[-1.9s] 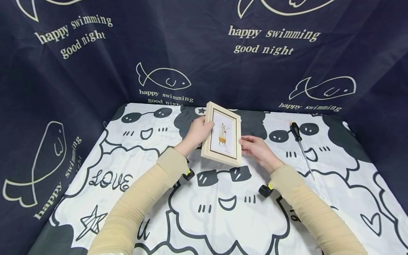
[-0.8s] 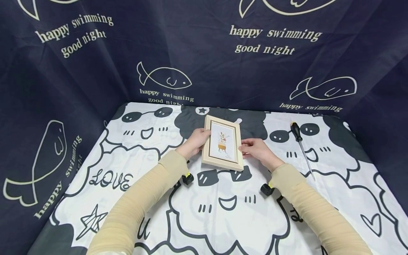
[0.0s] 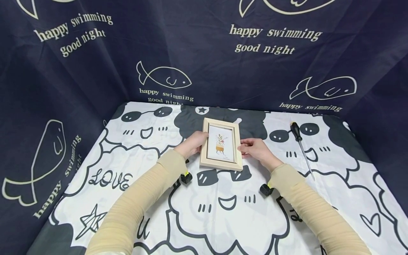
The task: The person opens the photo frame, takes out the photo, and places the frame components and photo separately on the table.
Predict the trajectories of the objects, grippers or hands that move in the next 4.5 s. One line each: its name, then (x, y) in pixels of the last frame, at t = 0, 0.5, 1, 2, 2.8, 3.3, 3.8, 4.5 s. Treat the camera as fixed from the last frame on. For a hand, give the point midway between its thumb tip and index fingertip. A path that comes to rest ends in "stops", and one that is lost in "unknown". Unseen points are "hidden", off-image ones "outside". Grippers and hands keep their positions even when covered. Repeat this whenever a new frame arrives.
left hand: (213, 137) (211, 140) (209, 143) (206, 153) (210, 157) (209, 158) (209, 158) (203, 153)
right hand: (243, 146) (243, 146) (242, 146) (245, 152) (243, 158) (243, 158) (243, 159) (240, 154)

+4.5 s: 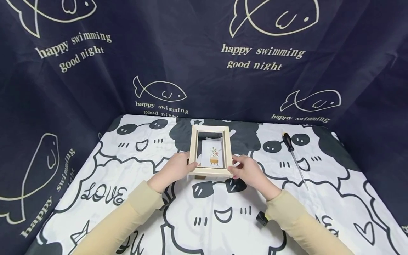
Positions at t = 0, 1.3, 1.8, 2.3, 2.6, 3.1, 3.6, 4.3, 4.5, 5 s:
light wooden photo frame: (210, 151) (176, 145) (170, 146) stops
left hand: (198, 163) (162, 155) (154, 153) (153, 153) (154, 155) (152, 154) (155, 153) (185, 148) (193, 149) (204, 156)
right hand: (233, 163) (196, 156) (188, 156) (186, 159) (186, 159) (186, 159) (188, 160) (208, 157) (214, 158) (230, 160)

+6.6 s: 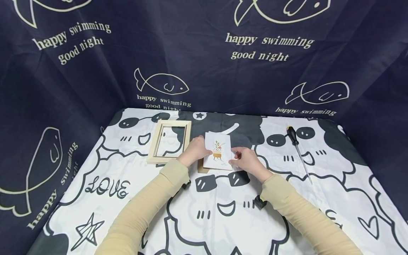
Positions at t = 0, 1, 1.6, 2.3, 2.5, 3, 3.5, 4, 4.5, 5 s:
white photo with deer illustration: (218, 151) (218, 151) (218, 150) (219, 149) (219, 149) (218, 151) (220, 151) (225, 151) (233, 152) (241, 152)
right hand: (235, 156) (235, 152) (235, 150) (235, 150) (235, 151) (236, 150) (236, 150) (242, 150) (250, 151) (259, 151)

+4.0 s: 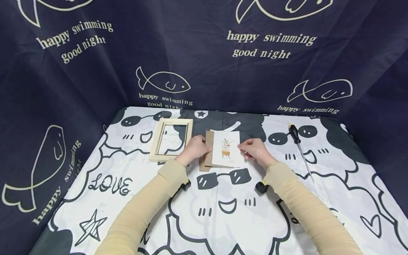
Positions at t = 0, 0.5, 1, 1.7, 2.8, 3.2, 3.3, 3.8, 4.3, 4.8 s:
white photo with deer illustration: (226, 149) (234, 150) (242, 150) (250, 147) (223, 133) (222, 133) (221, 135) (219, 137) stops
left hand: (211, 144) (211, 150) (212, 150) (211, 147) (215, 130) (213, 130) (213, 130) (211, 132) (208, 135) (207, 135)
right hand: (244, 148) (252, 149) (260, 149) (268, 146) (241, 131) (237, 132) (236, 134) (234, 138) stops

